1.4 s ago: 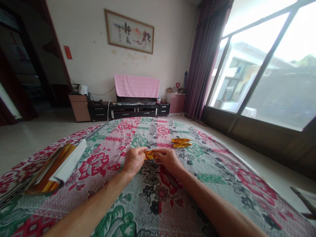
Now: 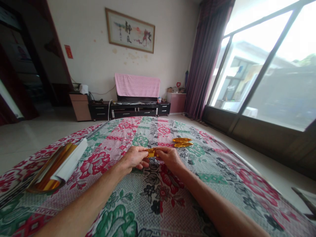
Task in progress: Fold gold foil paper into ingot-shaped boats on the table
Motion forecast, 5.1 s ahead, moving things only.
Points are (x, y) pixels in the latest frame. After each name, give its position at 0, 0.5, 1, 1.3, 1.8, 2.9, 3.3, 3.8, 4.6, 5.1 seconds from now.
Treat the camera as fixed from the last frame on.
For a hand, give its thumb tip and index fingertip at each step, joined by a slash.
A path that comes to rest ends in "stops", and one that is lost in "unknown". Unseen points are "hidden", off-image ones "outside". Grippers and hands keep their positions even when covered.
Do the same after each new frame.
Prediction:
left hand: (149, 153)/(150, 151) (148, 155)/(150, 154) (147, 156)/(150, 155) (148, 156)/(150, 155) (149, 155)/(150, 155) (149, 155)/(149, 154) (149, 155)/(150, 153) (146, 149)/(147, 153) (148, 151)/(147, 158) (148, 148)/(145, 157)
right hand: (156, 151)/(152, 149) (155, 152)/(151, 151) (155, 153)/(150, 154) (155, 153)/(152, 154) (155, 153)/(152, 154) (154, 154)/(151, 155) (154, 153)/(152, 155) (155, 157)/(152, 150) (160, 158)/(155, 153) (157, 159)/(154, 152)

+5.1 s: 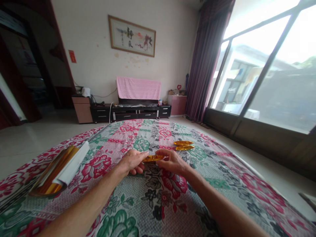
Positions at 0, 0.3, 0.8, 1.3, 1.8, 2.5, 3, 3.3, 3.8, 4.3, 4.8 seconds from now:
left hand: (149, 152)/(147, 160) (148, 150)/(146, 159) (149, 151)/(148, 160) (149, 155)/(150, 157) (149, 156)/(151, 155) (149, 156)/(151, 156) (148, 157)/(151, 157) (147, 159)/(151, 157) (147, 159)/(150, 156) (148, 158)/(151, 156) (148, 156)/(151, 154)
right hand: (158, 162)/(155, 155) (159, 160)/(156, 155) (158, 161)/(155, 158) (158, 155)/(155, 154) (158, 154)/(153, 155) stops

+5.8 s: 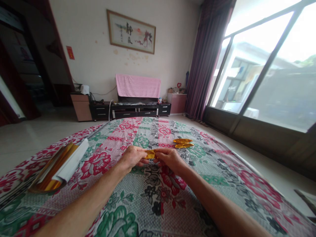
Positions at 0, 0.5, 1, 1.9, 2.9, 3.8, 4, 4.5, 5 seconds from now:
left hand: (148, 154)/(150, 152) (147, 154)/(150, 152) (147, 153)/(150, 150) (143, 157)/(145, 144) (147, 157)/(149, 154) stops
right hand: (155, 154)/(152, 154) (156, 153)/(151, 153) (157, 153)/(152, 152) (159, 154)/(157, 151) (163, 160)/(157, 152) (165, 163)/(156, 154) stops

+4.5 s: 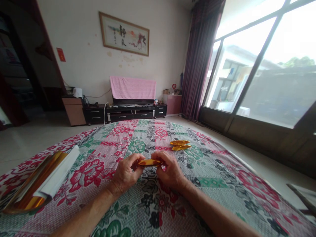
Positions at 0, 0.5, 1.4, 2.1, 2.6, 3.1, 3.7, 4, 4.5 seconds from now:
folded gold foil paper: (149, 163) (149, 163) (148, 161) (149, 154) (150, 155) (150, 156) (146, 155) (144, 145) (146, 149)
left hand: (143, 166)/(145, 160) (143, 165)/(145, 160) (141, 164)/(144, 161) (138, 155)/(143, 150) (140, 156)/(144, 150) (136, 154)/(141, 150) (133, 155)/(141, 147) (132, 147)/(131, 134) (136, 144)/(136, 146)
right hand: (162, 169)/(152, 159) (162, 168)/(153, 159) (161, 167)/(153, 161) (161, 162)/(152, 151) (162, 165)/(153, 151) (161, 164)/(153, 142) (156, 152)/(155, 151) (159, 151)/(157, 152) (160, 152)/(153, 150)

